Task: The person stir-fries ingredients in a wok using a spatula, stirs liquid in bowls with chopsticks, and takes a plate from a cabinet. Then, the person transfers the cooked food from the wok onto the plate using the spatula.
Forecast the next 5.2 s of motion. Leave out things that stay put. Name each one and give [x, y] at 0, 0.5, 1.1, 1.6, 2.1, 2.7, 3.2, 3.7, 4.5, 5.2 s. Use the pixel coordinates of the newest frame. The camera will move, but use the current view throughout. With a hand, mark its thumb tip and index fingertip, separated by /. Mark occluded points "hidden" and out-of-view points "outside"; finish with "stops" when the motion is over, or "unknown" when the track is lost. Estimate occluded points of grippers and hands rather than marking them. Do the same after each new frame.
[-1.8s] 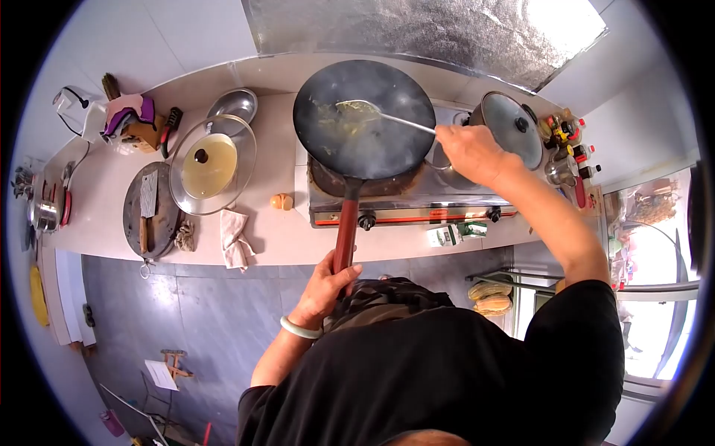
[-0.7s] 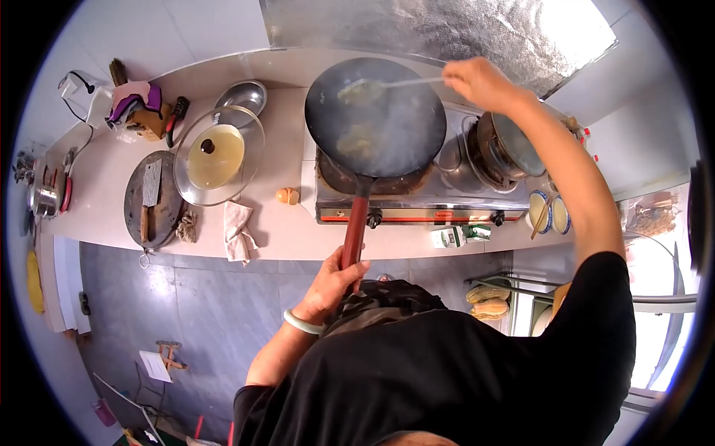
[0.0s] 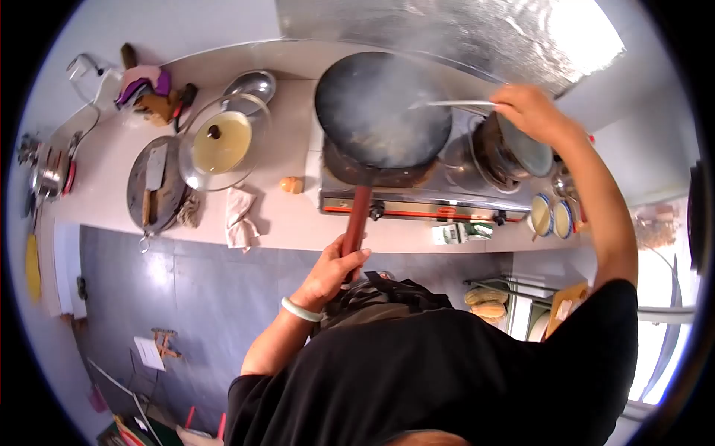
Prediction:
metal spatula: [436, 104] [406, 101] [449, 112] [392, 90] [429, 111] [392, 121] [409, 114] [421, 111] [420, 144] [419, 118]
chopped stir-fried greens: [382, 139] [361, 112] [369, 122] [356, 106] [379, 121] [362, 103] [372, 106] [364, 120] [357, 117] [360, 107]
right hand: [500, 106]/[499, 103] [459, 115]/[465, 114] [508, 128]/[509, 126] [439, 111]/[438, 106] [489, 133]/[488, 126] [435, 136]/[431, 142] [458, 145]/[463, 148] [462, 104]/[462, 107] [472, 135]/[475, 142] [468, 125]/[467, 128]

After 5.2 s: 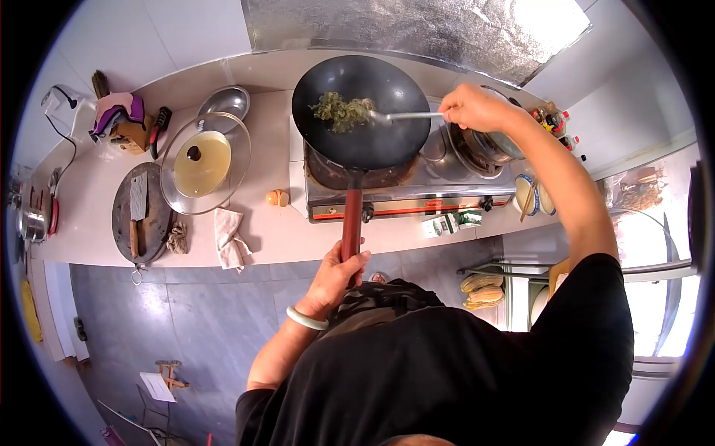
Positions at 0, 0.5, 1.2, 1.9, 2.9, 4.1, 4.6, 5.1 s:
metal spatula: [400, 116] [385, 105] [362, 121] [374, 91] [397, 103] [417, 129] [414, 139] [403, 164]
chopped stir-fried greens: [341, 111] [346, 95] [359, 114] [348, 119] [339, 131] [364, 127] stops
left hand: [368, 255]/[365, 243] [367, 255]/[364, 244] [368, 255]/[365, 245] [356, 248]/[363, 245] [346, 240]/[358, 241] [316, 258]/[324, 257] [323, 268]/[330, 267] [363, 276]/[364, 278]
right hand: [449, 117]/[447, 120] [417, 111]/[417, 112] [408, 115]/[408, 115] [424, 90]/[422, 90] [455, 100]/[453, 98] [478, 142]/[470, 137] [471, 167]/[466, 160] [471, 225]/[480, 205]

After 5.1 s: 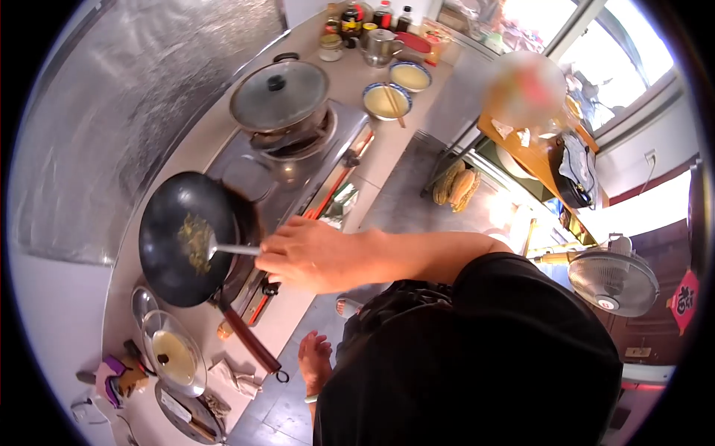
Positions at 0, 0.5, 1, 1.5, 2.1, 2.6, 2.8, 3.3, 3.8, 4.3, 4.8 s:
left hand: [310, 337]/[315, 333] [401, 234]/[405, 233] [413, 154]/[411, 146] [413, 155]/[398, 144] [414, 161]/[397, 153] [415, 163]/[400, 151] [415, 156]/[402, 148] [412, 170]/[400, 167] [412, 150]/[401, 135] [388, 271]/[386, 278] [433, 376]/[425, 381]
right hand: [285, 278]/[268, 262] [446, 138]/[442, 138] [441, 169]/[438, 169] [397, 136]/[396, 138] [396, 129]/[397, 130] [397, 128]/[398, 128] [399, 130]/[400, 130] [401, 133]/[403, 131] [415, 186]/[413, 184] [429, 207]/[426, 205] [286, 271]/[259, 267]

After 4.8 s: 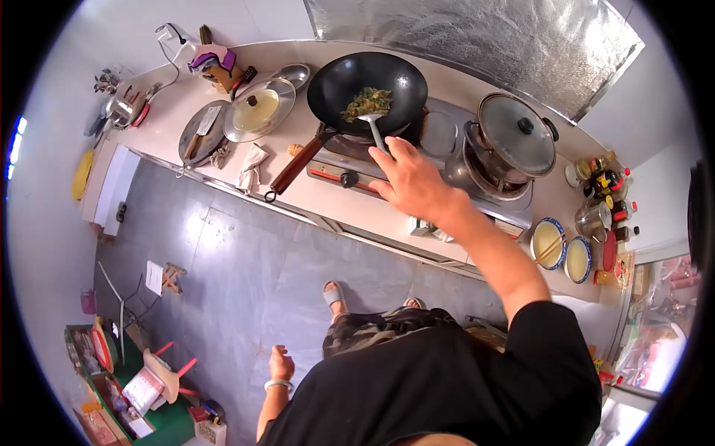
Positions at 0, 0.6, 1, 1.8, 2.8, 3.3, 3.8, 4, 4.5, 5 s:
metal spatula: [375, 132] [388, 99] [385, 107] [417, 90] [406, 91] [372, 105] [372, 96] [383, 86] [349, 69] [358, 107]
left hand: [287, 355]/[281, 348] [226, 308]/[228, 305] [242, 278]/[244, 276] [246, 299]/[247, 298] [251, 294]/[253, 293] [253, 317]/[255, 317] [251, 303]/[252, 302] [250, 303]/[252, 302] [252, 315]/[253, 314] [255, 320]/[256, 318]
right hand: [380, 177]/[377, 153] [390, 114]/[388, 112] [399, 112]/[393, 110] [440, 92]/[437, 94] [438, 99]/[437, 99] [396, 113]/[394, 113] [412, 123]/[404, 112] [422, 105]/[418, 98] [386, 60]/[389, 60] [401, 121]/[401, 114]

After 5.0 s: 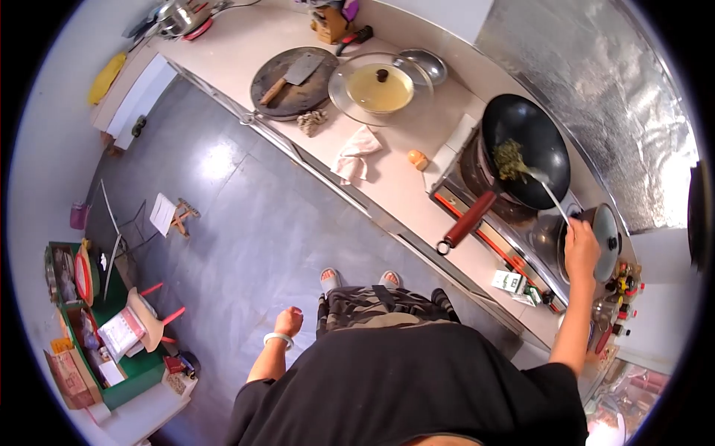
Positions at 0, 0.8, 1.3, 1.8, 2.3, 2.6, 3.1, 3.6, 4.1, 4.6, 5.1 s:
metal spatula: [551, 195] [523, 189] stops
white plate with green leaf pattern: hidden hidden hidden hidden hidden [196, 61] [196, 61] [201, 58] [189, 63] [183, 84] [159, 92]
left hand: [299, 316]/[298, 313] [169, 206]/[171, 209] [143, 128]/[155, 123] [137, 121]/[145, 122] [149, 129]/[147, 132] [164, 139]/[163, 138] [164, 138]/[166, 137] [165, 135]/[167, 135] [165, 135]/[167, 136] [159, 142]/[160, 144] [140, 145]/[142, 145]
right hand: [573, 229]/[573, 221] [279, 100]/[281, 81] [140, 125]/[140, 125] [132, 123]/[134, 123] [179, 86]/[178, 88] [196, 71]/[196, 72] [211, 57]/[211, 61] [216, 54]/[217, 56] [206, 58]/[204, 61] [194, 88]/[198, 89] [169, 97]/[174, 97]

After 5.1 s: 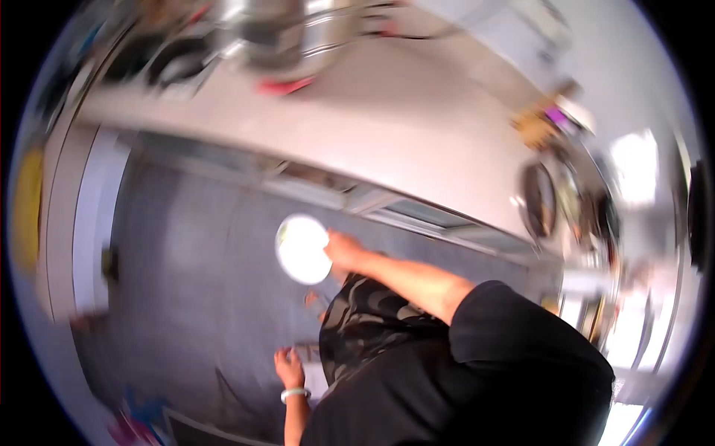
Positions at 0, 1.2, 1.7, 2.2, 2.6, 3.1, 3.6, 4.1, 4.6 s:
metal spatula: hidden [609, 232] [609, 232] [611, 227] [619, 224] [604, 214] [611, 219] [625, 223] [625, 224]
white plate with green leaf pattern: [304, 249] [593, 294] [619, 245] [615, 235] [609, 229] [607, 223] [615, 216] [628, 219] [628, 221]
chopped stir-fried greens: hidden [598, 214] [598, 214] [598, 214] [598, 214] [599, 201] [606, 205] [621, 209] [605, 213]
left hand: [292, 353]/[287, 350] [575, 298]/[575, 291] [604, 242]/[604, 238] [607, 241]/[604, 236] [602, 237]/[600, 233] [603, 232]/[600, 227] [608, 219]/[606, 216] [616, 216]/[613, 214] [615, 220]/[613, 218]
right hand: [327, 245]/[328, 240] [575, 305]/[568, 302] [624, 273]/[625, 269] [612, 244]/[612, 237] [625, 230]/[623, 229] [608, 226]/[606, 225] [614, 233]/[611, 231] [626, 242]/[626, 238] [625, 245]/[627, 239]

